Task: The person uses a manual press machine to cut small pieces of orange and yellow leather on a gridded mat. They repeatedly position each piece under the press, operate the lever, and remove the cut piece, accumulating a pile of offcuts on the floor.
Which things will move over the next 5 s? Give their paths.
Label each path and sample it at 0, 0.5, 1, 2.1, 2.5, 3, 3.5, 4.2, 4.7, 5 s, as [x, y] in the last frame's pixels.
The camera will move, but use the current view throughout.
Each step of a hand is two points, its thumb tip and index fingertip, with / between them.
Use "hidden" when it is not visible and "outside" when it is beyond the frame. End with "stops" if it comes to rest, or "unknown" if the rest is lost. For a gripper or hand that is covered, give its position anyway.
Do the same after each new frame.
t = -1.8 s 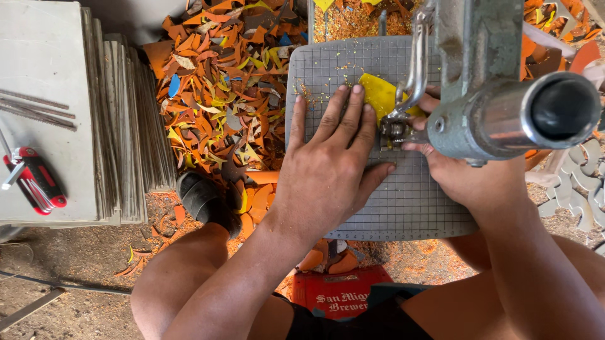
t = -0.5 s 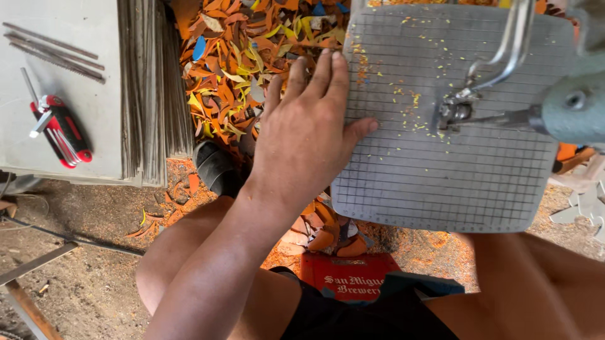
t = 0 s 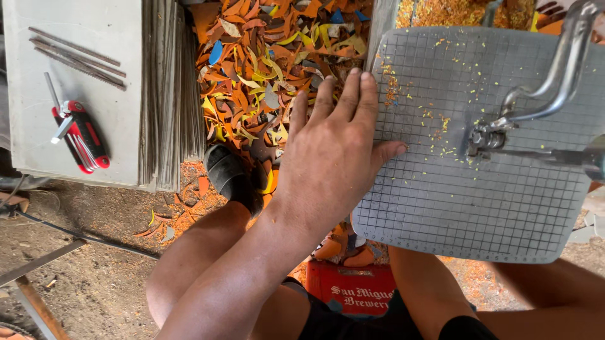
dark brown leather piece: hidden [355, 267] [492, 216] [486, 186] [486, 182] [494, 178] [507, 186] [496, 172] [497, 151] [495, 129]
left hand: [401, 149]/[364, 74] [405, 154]/[367, 78] [454, 241]/[467, 205] [462, 228]/[461, 187] [472, 224]/[468, 180] [494, 217]/[477, 174] [515, 209]/[490, 169] [466, 211]/[477, 160] [462, 193]/[479, 154] [457, 188]/[476, 146]
right hand: [379, 173]/[382, 166] [354, 265]/[348, 257] [457, 280]/[482, 234] [477, 211]/[500, 187] [486, 203]/[497, 183] [505, 188]/[512, 177] [526, 179]/[528, 137] [484, 200]/[511, 182] [495, 187]/[511, 168] [507, 178]/[518, 147]

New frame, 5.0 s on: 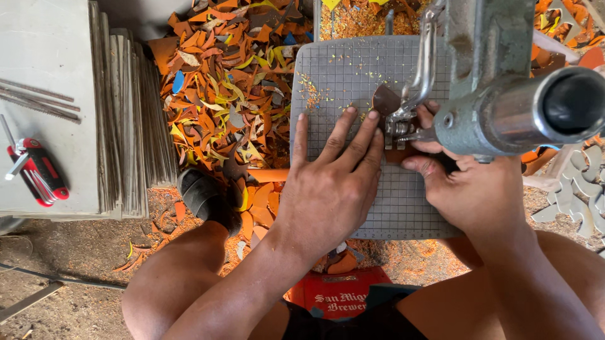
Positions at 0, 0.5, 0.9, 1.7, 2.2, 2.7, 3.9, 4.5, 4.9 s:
dark brown leather piece: [390, 118] [386, 101] [384, 94] hidden hidden hidden hidden hidden hidden
brown curved leather piece: hidden hidden hidden hidden hidden hidden [395, 187] [394, 177] [394, 172]
left hand: [367, 173]/[375, 134] [369, 163]/[373, 127] [372, 153]/[373, 119] [336, 111]/[357, 70] [304, 146]/[279, 114] [300, 146]/[275, 116] [368, 228]/[366, 200] [368, 219]/[366, 188] [370, 211]/[368, 183]
right hand: [413, 160]/[412, 132] [415, 145]/[421, 110] [427, 135]/[426, 108] [497, 88]/[503, 68] [364, 194]/[363, 184] [347, 203]/[347, 194] [418, 215]/[414, 177] [417, 198]/[411, 171] [416, 188]/[413, 168]

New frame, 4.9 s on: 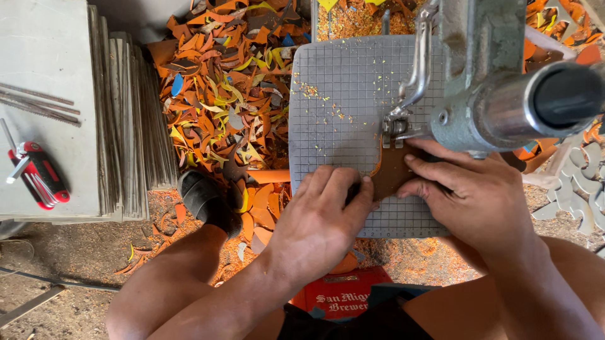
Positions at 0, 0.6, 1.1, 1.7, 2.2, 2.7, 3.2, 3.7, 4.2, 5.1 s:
brown curved leather piece: [391, 170] [396, 162] [399, 157] [399, 146] [398, 148] [401, 139] [395, 118] [385, 98] [379, 92] [345, 67]
left hand: [369, 209]/[366, 182] [366, 205]/[375, 172] [374, 197]/[381, 165] [401, 181]/[390, 153] [409, 208]/[386, 160] [388, 202]/[380, 128] [393, 192]/[374, 122] [390, 185]/[367, 119] [394, 175]/[364, 113] [316, 153]/[309, 126]
right hand: [414, 186]/[411, 166] [419, 172]/[419, 151] [430, 155]/[421, 128] [437, 125]/[433, 102] [426, 155]/[446, 135] [389, 176]/[408, 159] [396, 166]/[412, 148] [405, 157]/[412, 103] [425, 141]/[409, 145] [419, 74]/[422, 49]

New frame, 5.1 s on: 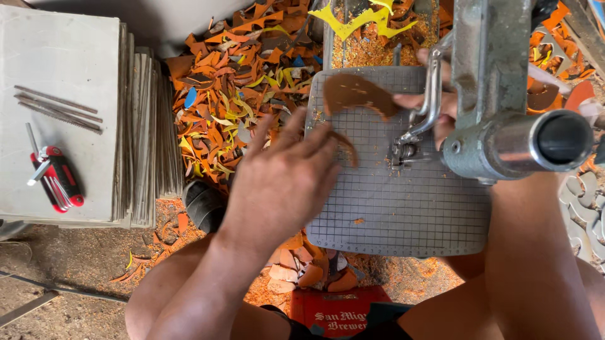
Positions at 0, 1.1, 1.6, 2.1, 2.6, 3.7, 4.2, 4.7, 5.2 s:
black and brown leather piece: hidden hidden hidden [356, 320] [405, 215] [399, 189] [398, 186] [401, 183] [409, 181]
left hand: [333, 171]/[327, 146] [330, 160]/[293, 117] [328, 158]/[287, 113] [324, 165]/[288, 121] [397, 271]/[380, 226] [381, 228]/[373, 190] [386, 224]/[379, 185] [406, 221]/[391, 183] [418, 211]/[398, 176]
right hand: [427, 103]/[431, 81] [366, 245]/[364, 234] [329, 229]/[331, 218] [370, 324]/[362, 292] [413, 238]/[436, 200] [399, 209]/[409, 187] [407, 207]/[409, 182] [419, 190]/[418, 179] [430, 179]/[423, 164]

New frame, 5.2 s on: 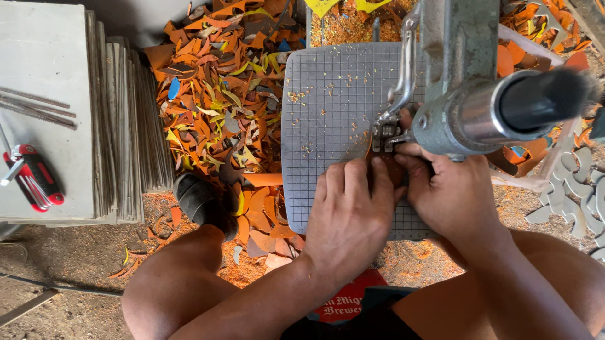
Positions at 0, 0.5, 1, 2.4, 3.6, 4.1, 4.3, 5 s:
black and brown leather piece: [388, 162] [389, 162] [383, 154] [370, 104] hidden hidden hidden hidden
thin dark brown leather offcut: hidden hidden hidden hidden [362, 108] [350, 105] [338, 110] hidden
left hand: [396, 193]/[375, 158] [386, 216]/[373, 159] [376, 206]/[366, 133] [380, 177]/[354, 117] [315, 115]/[314, 73] [341, 128]/[370, 112] [311, 102]/[325, 91] [240, 131]/[220, 107]
right hand: [410, 160]/[402, 144] [397, 184]/[402, 161] [387, 186]/[397, 170] [416, 141]/[420, 109] [469, 86]/[480, 64] [448, 175]/[460, 174] [406, 206]/[414, 203] [292, 214]/[291, 215]

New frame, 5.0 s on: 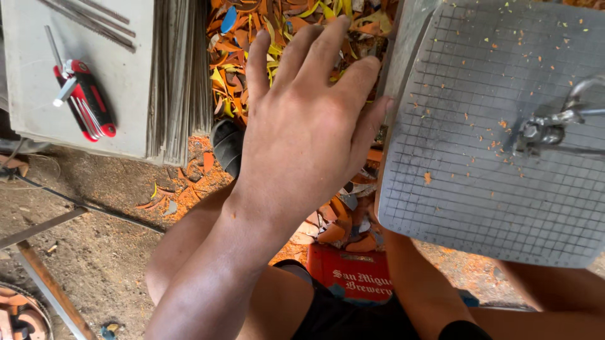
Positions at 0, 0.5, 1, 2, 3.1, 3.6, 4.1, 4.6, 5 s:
reddish-brown leather piece: hidden [404, 309] [561, 217] [560, 207] [552, 190] [561, 184] [569, 176] [567, 163] [579, 170]
left hand: [388, 103]/[372, 66] [447, 179]/[446, 143] [471, 267]/[529, 240] [503, 240]/[516, 208] [508, 224]/[516, 188] [527, 222]/[527, 186] [544, 216]/[537, 177] [558, 206]/[545, 172] [519, 237]/[553, 138]
right hand: [352, 193]/[350, 193] [412, 297]/[411, 309] outside [548, 231]/[567, 200] [565, 198]/[569, 175] [575, 187]/[585, 161] [600, 160]/outside [603, 142]/outside [542, 212]/[594, 187]

